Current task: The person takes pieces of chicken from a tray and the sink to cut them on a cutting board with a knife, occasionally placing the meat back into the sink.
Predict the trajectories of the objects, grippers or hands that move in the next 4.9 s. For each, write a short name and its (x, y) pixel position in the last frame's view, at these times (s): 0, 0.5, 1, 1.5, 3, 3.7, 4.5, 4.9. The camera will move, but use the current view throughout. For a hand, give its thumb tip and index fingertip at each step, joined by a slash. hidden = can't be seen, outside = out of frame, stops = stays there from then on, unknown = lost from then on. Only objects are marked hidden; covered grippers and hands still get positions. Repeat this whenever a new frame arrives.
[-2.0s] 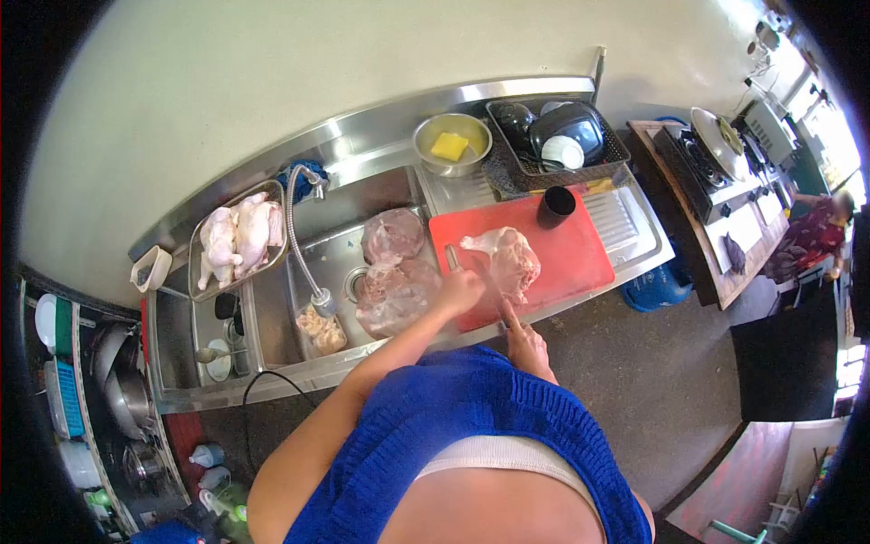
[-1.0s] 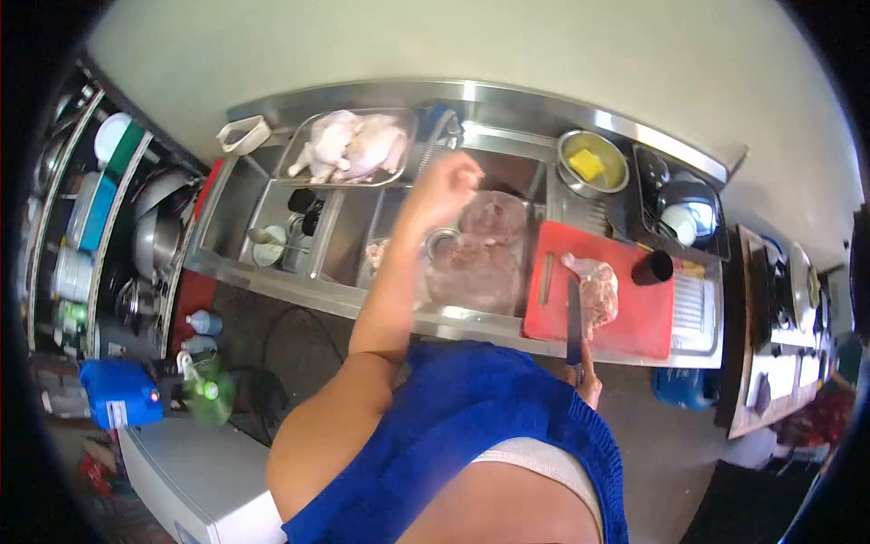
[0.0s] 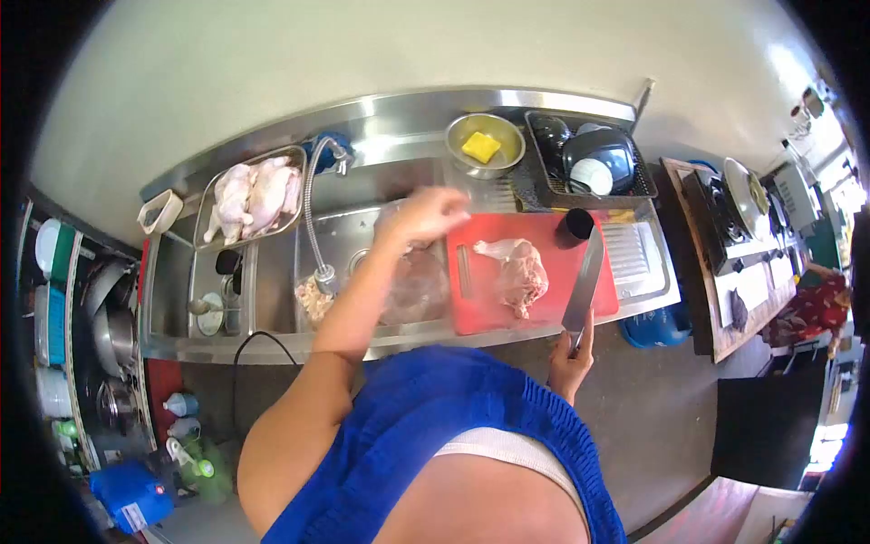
kitchen knife: (583, 291) (579, 311) (538, 280) (510, 277) (504, 279) (509, 268) (511, 264) (512, 262)
raw chicken leg quarter: (519, 271) (520, 279) (294, 177) (251, 190) (242, 186) (247, 185) (247, 185) hidden
left hand: (463, 215)/(464, 196) (518, 262)/(526, 237) (290, 171)/(279, 146) (229, 177)/(214, 183) (245, 197)/(246, 177) (418, 188)/(424, 172) (386, 311)/(387, 310) (402, 291)/(398, 285)
right hand: (565, 333)/(589, 308) (560, 348)/(589, 325) (529, 321)/(550, 292) (502, 318)/(522, 289) (498, 320)/(518, 290) (507, 300)/(521, 273) (511, 293)/(524, 272) (514, 290)/(527, 268)

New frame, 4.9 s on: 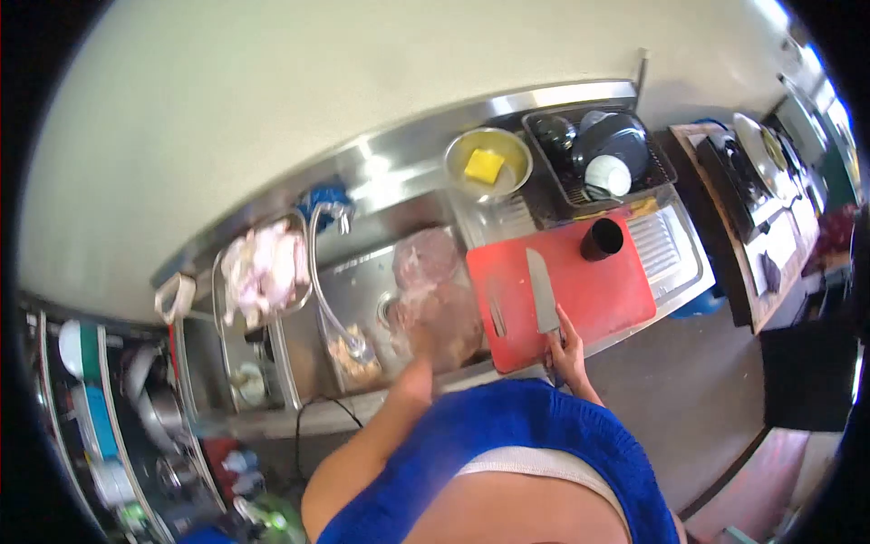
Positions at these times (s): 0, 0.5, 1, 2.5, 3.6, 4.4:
kitchen knife: (544, 298) (548, 301) (546, 301) (556, 309) (585, 331) (624, 317)
raw chicken leg quarter: hidden hidden hidden (438, 294) (533, 291) (540, 295)
left hand: (436, 329)/(431, 323) (435, 335)/(428, 329) (429, 337)/(422, 332) (413, 290)/(436, 274) (517, 290)/(527, 284) (528, 284)/(515, 272)
right hand: (550, 328)/(560, 300) (553, 335)/(564, 307) (555, 335)/(564, 305) (561, 339)/(570, 307) (586, 355)/(601, 327) (608, 366)/(611, 362)

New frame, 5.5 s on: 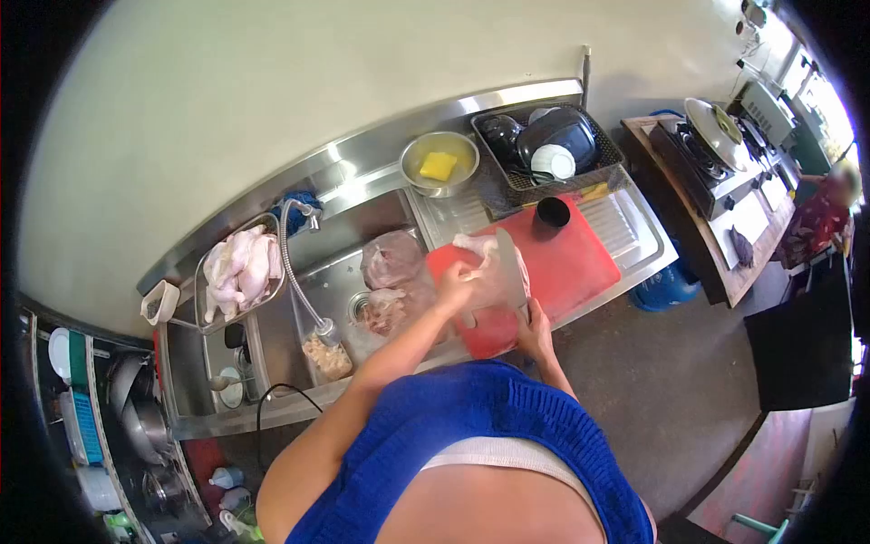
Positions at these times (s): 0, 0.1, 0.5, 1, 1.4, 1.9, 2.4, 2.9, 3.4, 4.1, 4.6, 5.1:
kitchen knife: (515, 276) (518, 275) (525, 273) (530, 285) (517, 304) (508, 309) (506, 322) (521, 334) (534, 306) (516, 313) (520, 313) (513, 314)
left hand: (480, 280)/(473, 268) (481, 277)/(475, 268) (498, 286)/(502, 264) (496, 272)/(493, 271) (491, 273)/(488, 272) (487, 281)/(483, 279) (484, 280)/(482, 280) (487, 277)/(482, 270) (502, 275)/(496, 276) (492, 273)/(485, 274) (490, 294)/(486, 285) (494, 275)/(487, 275)
right hand: (518, 307)/(522, 299) (522, 304)/(527, 295) (530, 303)/(537, 293) (532, 316)/(537, 308) (526, 338)/(530, 333) (519, 345)/(526, 315) (512, 359)/(522, 326) (525, 373)/(538, 342) (538, 339)/(550, 310) (526, 355)/(534, 322) (527, 358)/(536, 325) (520, 354)/(530, 320)

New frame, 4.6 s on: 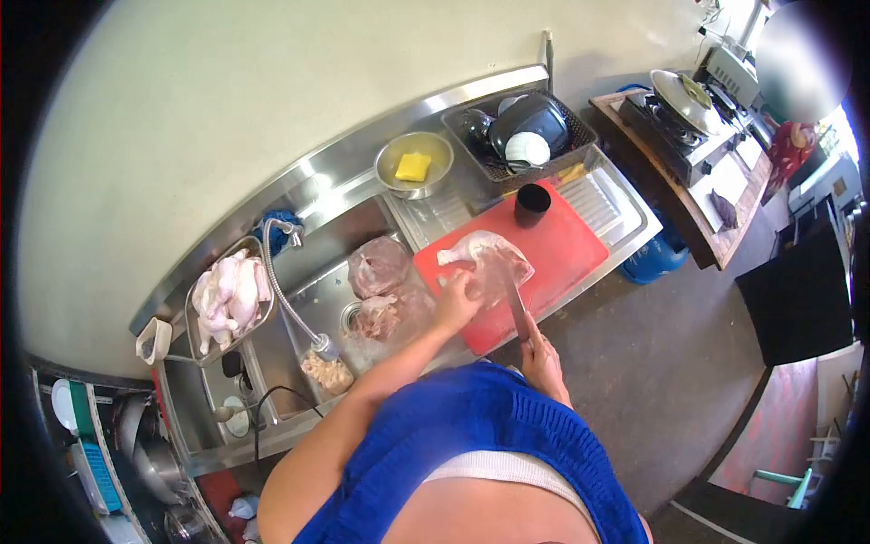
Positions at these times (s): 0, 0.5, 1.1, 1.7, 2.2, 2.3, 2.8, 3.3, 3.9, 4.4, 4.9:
kitchen knife: (514, 302) (507, 303) (494, 306) (492, 315) (491, 327) (493, 337) (506, 336) (490, 302) (508, 298) (502, 290) (501, 290)
left hand: (481, 287)/(476, 279) (483, 268)/(475, 269) (473, 271)/(470, 273) (472, 272)/(469, 270) (468, 272)/(465, 269) (466, 273)/(462, 265) (473, 278)/(469, 267) (472, 271)/(465, 274) (470, 273)/(464, 275) stops
right hand: (527, 345)/(531, 311) (520, 343)/(524, 308) (505, 345)/(510, 310) (500, 356)/(502, 311) (507, 371)/(508, 330) (513, 376)/(513, 338) (535, 381)/(533, 340) (498, 350)/(504, 304) (528, 318)/(514, 289) (527, 304)/(516, 283) (521, 300)/(506, 277)

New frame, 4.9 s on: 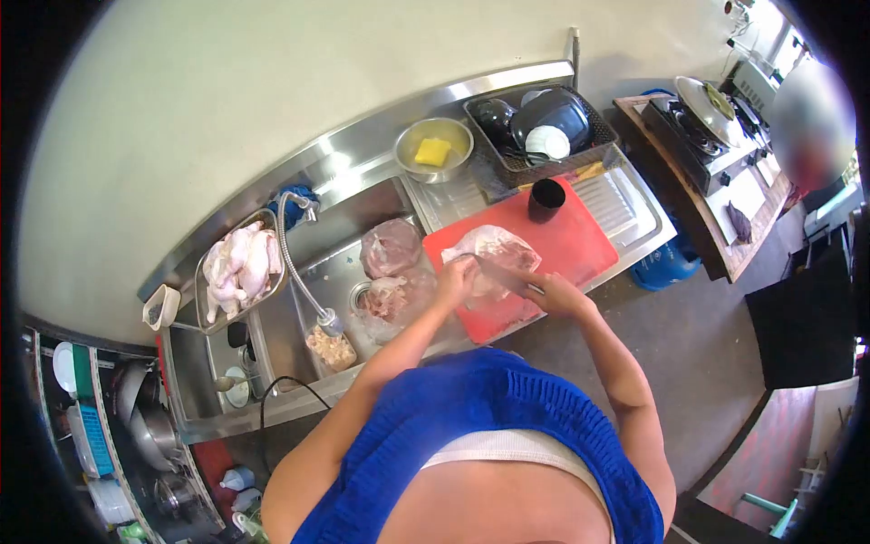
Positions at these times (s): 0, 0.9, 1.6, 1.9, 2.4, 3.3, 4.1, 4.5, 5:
kitchen knife: (510, 279) (515, 272) (498, 262) (486, 261) (508, 267) (498, 279) (519, 278) (507, 288) (490, 277)
right hand: (529, 291)/(516, 267) (551, 298)/(545, 278) (531, 258)/(530, 252) (515, 254)/(513, 248) (538, 262)/(530, 256) (525, 278)/(521, 273) (555, 293)/(559, 288) (541, 314)/(533, 286) (523, 286)/(511, 266)

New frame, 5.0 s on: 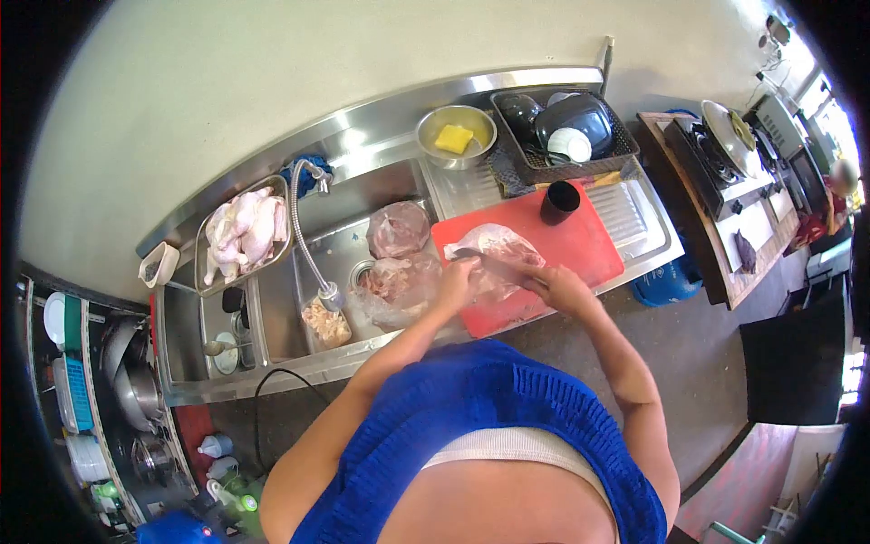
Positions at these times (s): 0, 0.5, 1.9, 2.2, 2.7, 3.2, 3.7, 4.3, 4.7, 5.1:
kitchen knife: (500, 269) (478, 266) (515, 289) (512, 282) (538, 275) (510, 301) (501, 296) (500, 299) (502, 305) (499, 299)
left hand: (483, 266)/(475, 267) (482, 269)/(480, 266) (468, 266)/(471, 265) (460, 275)/(466, 271) (498, 275)/(494, 259) (489, 280)/(485, 270) (488, 281)/(482, 276) (487, 283)/(482, 277) (486, 282)/(483, 276) (480, 282)/(478, 275)
right hand: (532, 282)/(522, 261) (511, 263)/(489, 251) (543, 297)/(527, 275) (540, 300)/(530, 276) (554, 306)/(557, 279) (529, 340)/(529, 309) (505, 340)/(514, 299) (506, 349)/(510, 311) (501, 354)/(514, 314) (520, 351)/(515, 312)

